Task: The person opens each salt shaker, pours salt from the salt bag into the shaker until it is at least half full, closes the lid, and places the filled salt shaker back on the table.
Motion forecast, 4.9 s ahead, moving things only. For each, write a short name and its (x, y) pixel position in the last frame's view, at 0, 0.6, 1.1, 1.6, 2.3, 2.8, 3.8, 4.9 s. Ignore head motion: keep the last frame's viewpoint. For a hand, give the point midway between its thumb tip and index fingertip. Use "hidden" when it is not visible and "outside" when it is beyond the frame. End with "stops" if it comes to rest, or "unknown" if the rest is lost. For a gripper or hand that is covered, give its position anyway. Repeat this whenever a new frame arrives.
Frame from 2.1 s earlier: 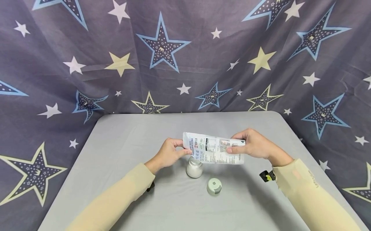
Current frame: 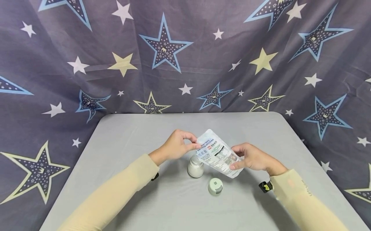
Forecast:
white printed salt bag: (219, 154) (218, 154) (219, 155) (221, 154) (226, 147) (226, 143) stops
left hand: (195, 146) (199, 144) (204, 143) (209, 141) (219, 133) (221, 128) (221, 127) (219, 126)
right hand: (223, 163) (220, 164) (218, 165) (218, 164) (218, 153) (218, 148) stops

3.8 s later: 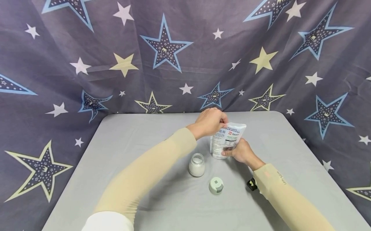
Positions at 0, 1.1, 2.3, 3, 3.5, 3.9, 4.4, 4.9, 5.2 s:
left hand: (222, 126) (219, 125) (193, 133) (181, 141) (176, 148) (176, 152) (178, 156) stops
right hand: (218, 146) (220, 146) (225, 146) (230, 148) (232, 152) (233, 156) (233, 159) (231, 164) (227, 168)

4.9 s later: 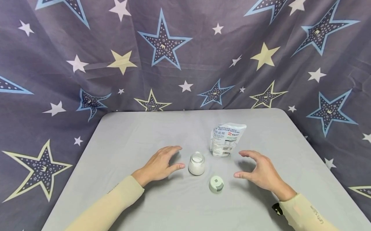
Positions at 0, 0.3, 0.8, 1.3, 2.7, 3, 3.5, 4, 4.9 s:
pale green shaker lid: (216, 184) (216, 184) (216, 184) (216, 184) (217, 181) (217, 178) (217, 174) (218, 169) (218, 163)
left hand: (179, 156) (178, 157) (178, 158) (178, 159) (180, 161) (182, 161) (186, 162) (189, 163) (193, 163)
right hand: (231, 163) (227, 167) (220, 174) (215, 179) (211, 182) (211, 179) (212, 174) (213, 169) (213, 163)

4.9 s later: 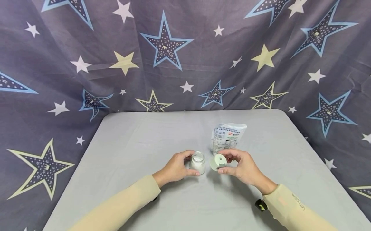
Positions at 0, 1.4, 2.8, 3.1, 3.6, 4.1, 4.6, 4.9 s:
pale green shaker lid: (219, 162) (211, 155) (202, 154) stops
right hand: (213, 162) (205, 155) (197, 153) (196, 154) (194, 154) (194, 155) stops

